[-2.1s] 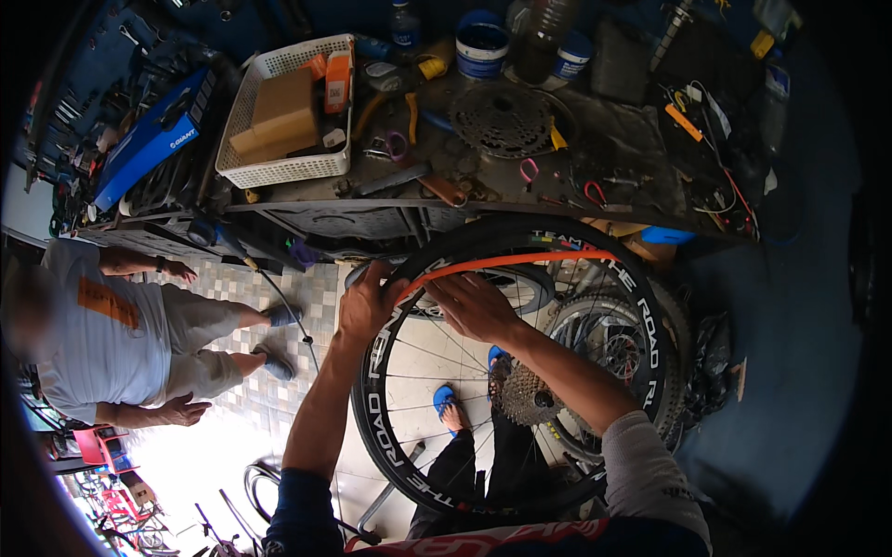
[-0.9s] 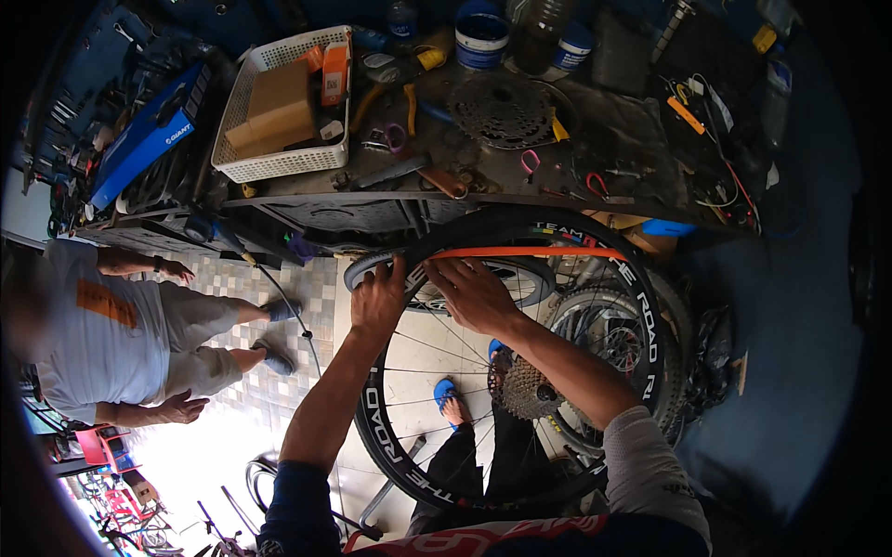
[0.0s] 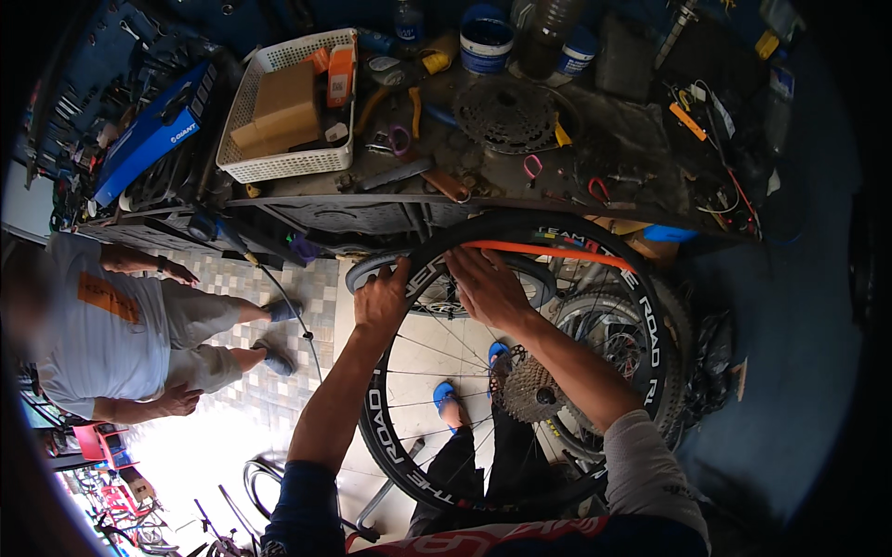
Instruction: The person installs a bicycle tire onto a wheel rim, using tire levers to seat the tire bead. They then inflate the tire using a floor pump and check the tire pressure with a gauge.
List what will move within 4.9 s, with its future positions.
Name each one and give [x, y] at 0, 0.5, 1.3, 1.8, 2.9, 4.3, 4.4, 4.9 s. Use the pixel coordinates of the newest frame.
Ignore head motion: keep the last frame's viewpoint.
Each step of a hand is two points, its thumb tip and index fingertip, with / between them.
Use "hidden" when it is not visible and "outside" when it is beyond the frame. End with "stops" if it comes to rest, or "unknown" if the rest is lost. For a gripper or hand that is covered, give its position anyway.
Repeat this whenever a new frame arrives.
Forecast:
orange inner tube: [541, 249] [549, 251] [562, 253] [562, 252] [565, 252] [570, 248] stops
left hand: [396, 284]/[400, 260] [396, 286]/[398, 262] [399, 290]/[398, 256] [384, 290]/[380, 275] [393, 281]/[394, 304] [431, 236]/[424, 254] [430, 236]/[424, 253] [436, 242]/[422, 240]
right hand: [461, 288]/[451, 253] [463, 286]/[450, 255] [463, 282]/[447, 252] [462, 280]/[447, 251] [464, 277]/[445, 246] [520, 265]/[523, 239] [521, 260]/[524, 236] [519, 254]/[522, 228]

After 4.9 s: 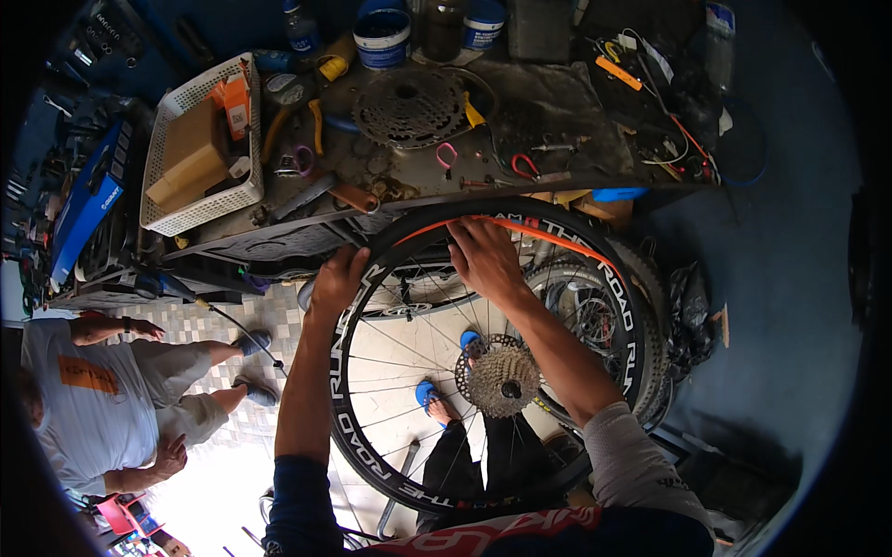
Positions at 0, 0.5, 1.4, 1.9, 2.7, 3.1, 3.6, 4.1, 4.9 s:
black bicycle wheel with tire: [489, 359] [490, 360] [490, 358] [488, 360] [495, 359] [499, 362] [481, 380] [452, 392] [452, 376]
orange inner tube: [510, 226] [525, 230] [550, 243] [550, 246] [550, 249] [529, 250] [511, 268] [449, 269] [441, 262]
left hand: [369, 252]/[357, 252] [419, 234]/[403, 213] [405, 241]/[385, 223] [387, 231]/[371, 256] [407, 224]/[385, 231] [405, 224]/[380, 229] [379, 240]/[360, 251] [310, 276]/[303, 291] [315, 288]/[292, 276]
right hand: [456, 247]/[454, 220] [459, 249]/[455, 219] [456, 248]/[448, 219] [455, 250]/[446, 220] [467, 254]/[459, 226] [584, 283]/[600, 267] [595, 311]/[611, 290] [551, 289]/[563, 267] [529, 276]/[545, 232]

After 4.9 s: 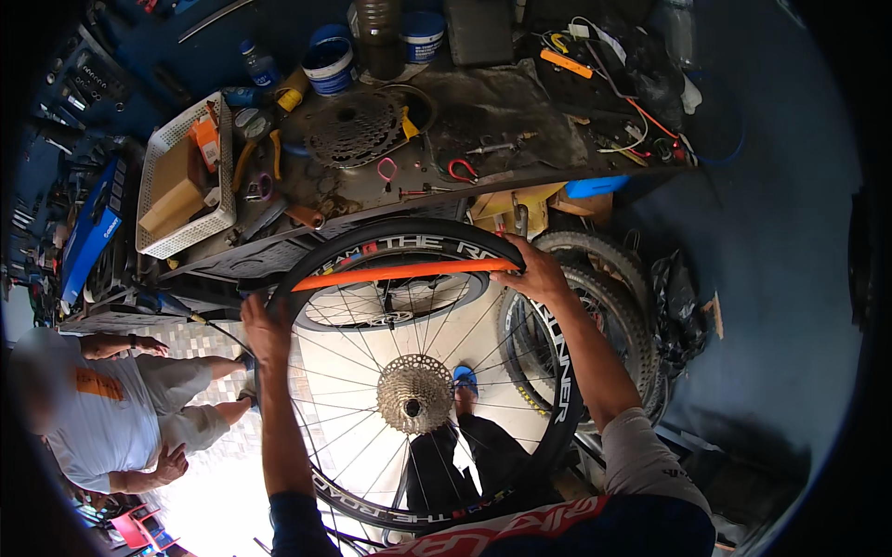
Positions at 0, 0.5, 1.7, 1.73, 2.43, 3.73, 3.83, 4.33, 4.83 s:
black bicycle wheel with tire: [420, 379] [419, 374] [412, 369] [409, 369] [409, 369] [405, 365] [401, 364] [396, 366] [406, 371]
orange inner tube: [403, 270] [391, 262] [341, 272] [340, 271] [340, 268] [352, 259] [356, 260] [358, 255] [369, 244]
left hand: [291, 300]/[271, 290] [435, 275]/[443, 258] [439, 234]/[441, 221] [439, 233]/[441, 220] [441, 229]/[448, 210] [366, 265]/[375, 246] [350, 276]/[356, 260] [318, 282]/[302, 271] [316, 279]/[294, 261]
right hand: [493, 278]/[508, 234] [496, 271]/[501, 258] [494, 255]/[494, 229] [491, 254]/[492, 229] [525, 264]/[520, 260] [480, 244]/[488, 225] [467, 255]/[461, 228] [415, 267]/[399, 242] [379, 292]/[382, 238]

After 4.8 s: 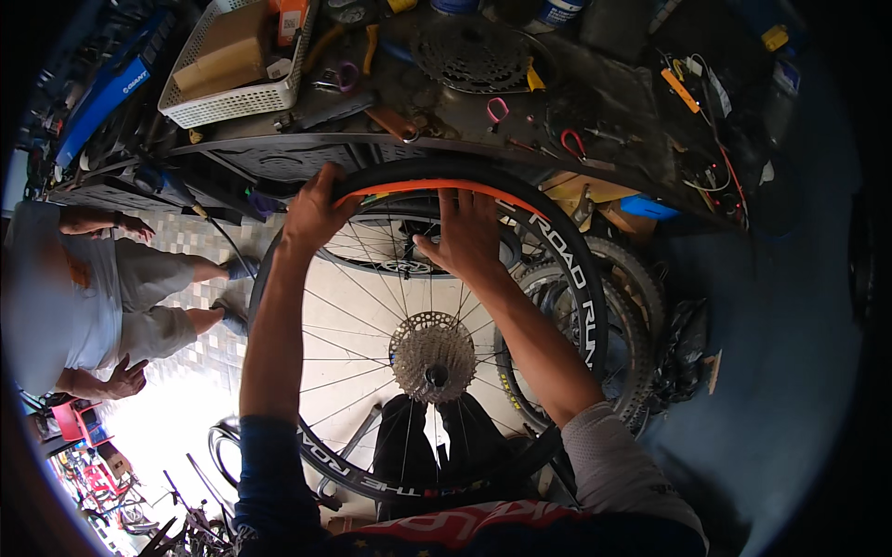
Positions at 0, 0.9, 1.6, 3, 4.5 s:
black bicycle wheel with tire: [429, 331] [430, 336] [432, 355] [447, 361] [444, 361]
orange inner tube: [432, 182] [408, 196] [409, 204] [332, 240] [329, 247]
left hand: [359, 201]/[341, 173] [379, 201]/[390, 188] [391, 208]/[403, 192] [413, 193]/[417, 189] [405, 183]/[427, 184]
right hand: [424, 237]/[449, 180] [438, 201]/[442, 191] [453, 206]/[460, 200] [484, 190]/[481, 165] [519, 204]/[508, 171]

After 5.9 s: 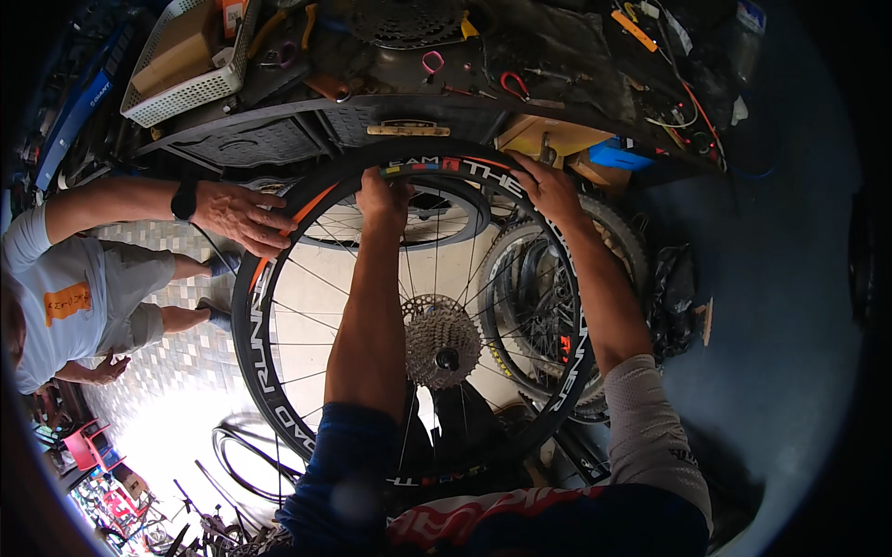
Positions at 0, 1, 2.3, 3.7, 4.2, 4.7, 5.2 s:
black bicycle wheel with tire: [418, 320] [420, 313] [418, 310] [431, 336] [430, 331] stops
orange inner tube: [301, 213] [297, 208] [291, 213] [316, 229] [325, 223] [310, 230] [307, 230]
left hand: [373, 154]/[383, 159] [365, 151]/[376, 153] [368, 154]/[376, 154] [401, 168]/[418, 160] [394, 257]/[383, 224] [359, 255]/[347, 220] [376, 257]/[346, 215]
right hand: [515, 172]/[512, 148] [499, 171]/[504, 157] [486, 156]/[495, 168] [414, 164]/[429, 151] [415, 156]/[430, 147] [404, 156]/[420, 145] [401, 157]/[420, 147]

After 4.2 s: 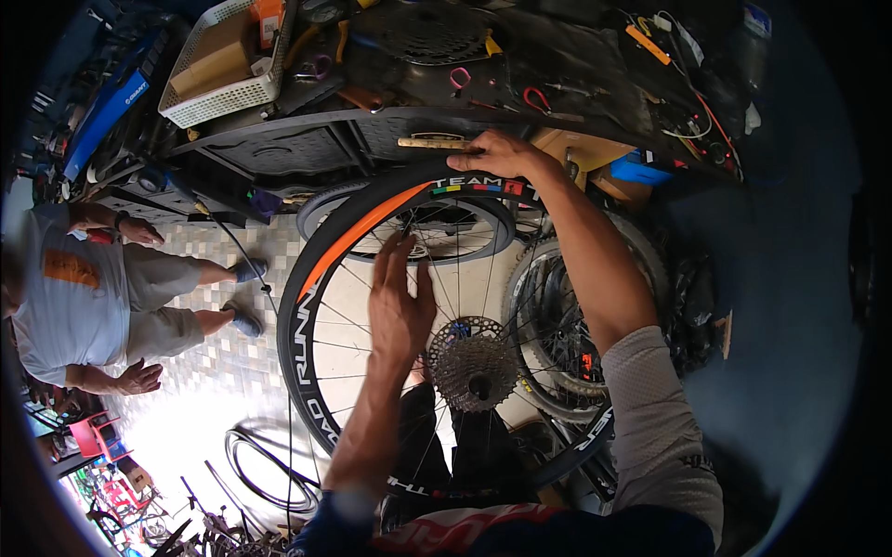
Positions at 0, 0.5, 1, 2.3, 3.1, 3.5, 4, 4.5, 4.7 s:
black bicycle wheel with tire: [454, 338] [451, 334] [450, 334] [443, 332] [453, 329] [441, 321] [450, 323] [449, 325] [455, 330]
orange inner tube: [355, 230] [341, 234] [338, 234] [314, 255] [316, 260] [294, 258] [306, 264] [316, 261] [322, 264]
left hand: [422, 263]/[413, 230] [388, 261]/[378, 226] [404, 263]/[376, 222] [412, 229]/[399, 177] [414, 229]/[420, 176] [383, 226]/[386, 171] [388, 228]/[386, 178] [418, 222]/[413, 180] [426, 226]/[420, 183]
right hand: [444, 167]/[457, 161] [433, 167]/[448, 158] [431, 168]/[448, 160] [418, 163]/[439, 147] [472, 181]/[468, 160] [497, 175]/[499, 163] [486, 163]/[501, 168] [455, 177]/[470, 172] [461, 175]/[480, 176]

